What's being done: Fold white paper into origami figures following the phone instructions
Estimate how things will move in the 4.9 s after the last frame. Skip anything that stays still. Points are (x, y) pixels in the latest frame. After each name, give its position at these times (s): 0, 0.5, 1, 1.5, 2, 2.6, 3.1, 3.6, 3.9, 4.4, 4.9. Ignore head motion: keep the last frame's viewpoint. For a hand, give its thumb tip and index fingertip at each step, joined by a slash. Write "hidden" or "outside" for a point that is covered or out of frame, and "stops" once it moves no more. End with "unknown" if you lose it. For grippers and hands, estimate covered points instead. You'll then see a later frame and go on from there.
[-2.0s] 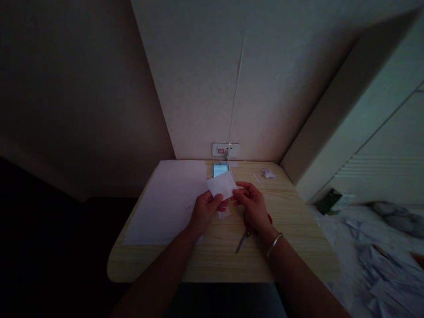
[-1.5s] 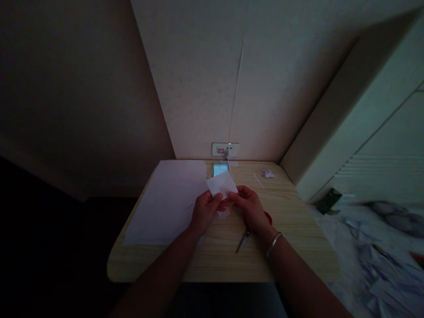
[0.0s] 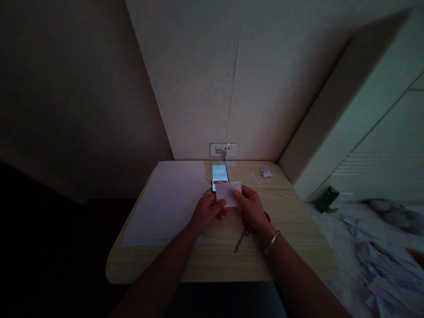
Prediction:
folded white origami paper: (228, 194) (234, 196) (243, 191) (228, 202) (228, 203) (226, 203) (233, 197) (226, 187) (226, 187) (226, 188) (231, 197)
left hand: (228, 201)/(225, 204) (230, 203)/(221, 210) (224, 197)/(219, 205) (220, 194)/(219, 198) (220, 195)/(218, 198) (218, 193)/(218, 194) (230, 204)/(227, 207) (222, 196)/(221, 199) (224, 198)/(222, 200) (224, 198)/(221, 201) (228, 204)/(226, 208)
right hand: (233, 192)/(231, 194) (237, 188)/(235, 194) (244, 184)/(240, 189) (233, 191)/(231, 193) (234, 192)/(230, 193) (232, 192)/(228, 194) (240, 186)/(236, 190) (228, 193)/(229, 194) (229, 193)/(230, 193) (237, 188)/(234, 181) (236, 190)/(237, 194)

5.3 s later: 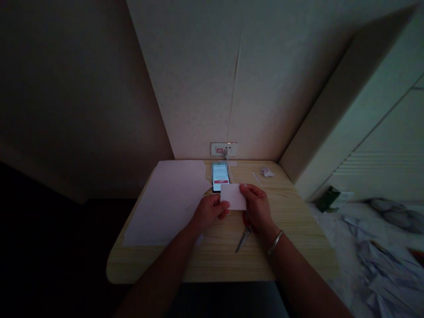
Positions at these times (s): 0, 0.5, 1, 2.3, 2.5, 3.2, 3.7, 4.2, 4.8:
folded white origami paper: (233, 197) (231, 194) (231, 192) (231, 188) (241, 182) (220, 184) (222, 184) (220, 190) (217, 190)
left hand: (230, 203)/(227, 207) (226, 201)/(223, 207) (222, 195)/(218, 201) (208, 187)/(211, 194) (208, 186)/(212, 187) (206, 184)/(206, 189) (210, 186)/(210, 187) (217, 190)/(216, 185) (224, 199)/(214, 178)
right hand: (243, 186)/(242, 189) (237, 191)/(236, 182) (240, 186)/(239, 188) (245, 184)/(244, 188) (252, 181)/(250, 185) (245, 184)/(243, 187) (236, 191)/(234, 189) (232, 197)/(228, 196) (228, 201)/(225, 200)

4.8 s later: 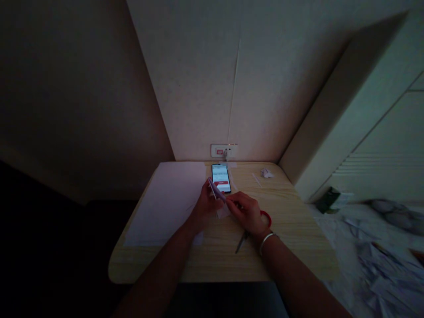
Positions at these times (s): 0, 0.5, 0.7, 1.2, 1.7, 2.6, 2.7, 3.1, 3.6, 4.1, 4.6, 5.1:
folded white origami paper: (217, 191) (218, 188) (217, 189) (216, 192) (226, 199) (232, 197) (232, 199) (231, 199) (227, 198) (231, 197) (218, 188) (211, 191)
left hand: (223, 200)/(214, 179) (211, 187)/(215, 193) (210, 186)/(213, 190) (205, 184)/(210, 189) (224, 198)/(224, 190) (226, 208)/(228, 190) (226, 209)/(228, 191) (224, 201)/(220, 194) (219, 193)/(220, 194) (225, 202)/(228, 197) (208, 187)/(213, 187) (201, 186)/(207, 188)
right hand: (228, 202)/(224, 201) (235, 196)/(233, 198) (237, 193)/(236, 195) (227, 200)/(238, 180) (224, 204)/(225, 185) (253, 183)/(249, 188) (252, 183)/(249, 187) (240, 188)/(243, 187) (238, 192)/(241, 189) (242, 188)/(249, 193) (225, 205)/(223, 200) (232, 204)/(228, 204)

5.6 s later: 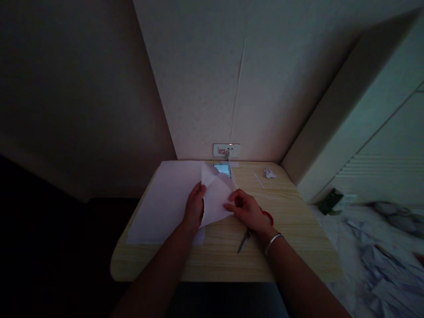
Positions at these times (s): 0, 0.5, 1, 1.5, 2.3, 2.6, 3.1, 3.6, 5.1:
folded white origami paper: (216, 194) (222, 200) (227, 203) (227, 211) (222, 212) (221, 211) (221, 212) (226, 213) (224, 217)
left hand: (210, 185)/(209, 184) (217, 194)/(212, 189) (221, 193)/(219, 188) (223, 196)/(221, 199) (219, 207)/(216, 194) (217, 205)/(219, 196) (218, 204)/(221, 192) (217, 210)/(222, 195) (225, 210)/(226, 199)
right hand: (226, 204)/(231, 203) (231, 199)/(239, 189) (233, 197)/(233, 192) (231, 200)/(228, 202) (228, 200)/(229, 198) (227, 204)/(226, 199) (228, 205)/(225, 198) (230, 199)/(229, 199) (231, 202)/(227, 197)

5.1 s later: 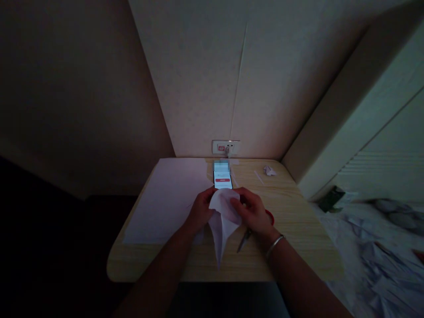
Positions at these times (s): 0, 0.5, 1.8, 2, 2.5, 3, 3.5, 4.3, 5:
folded white origami paper: (224, 216) (221, 215) (229, 211) (226, 211) (231, 187) (228, 183) (218, 181) stops
left hand: (225, 209)/(226, 198) (219, 203)/(218, 193) (226, 207)/(226, 198) (226, 205)/(226, 199) (222, 198)/(220, 191) (216, 191)/(212, 187) (203, 184)/(195, 185) (215, 187)/(200, 170) (212, 187)/(205, 171)
right hand: (231, 200)/(227, 196) (229, 201)/(227, 197) (240, 193)/(234, 198) (236, 200)/(233, 201) (247, 184)/(246, 184) (244, 187)/(245, 186) (234, 192)/(235, 193) (230, 197)/(230, 196) (230, 197)/(232, 198)

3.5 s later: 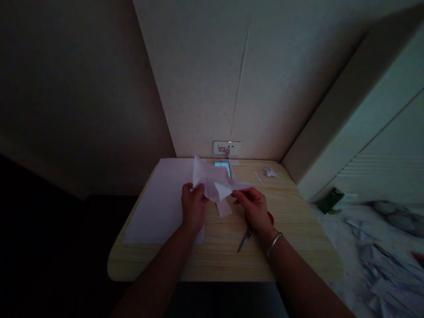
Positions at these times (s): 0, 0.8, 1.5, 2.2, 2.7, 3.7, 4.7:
left hand: (204, 184)/(196, 186) (215, 187)/(201, 170) (213, 187)/(206, 172) (223, 198)/(216, 178) (224, 197)/(217, 180) (220, 191)/(196, 173) (215, 186)/(212, 187)

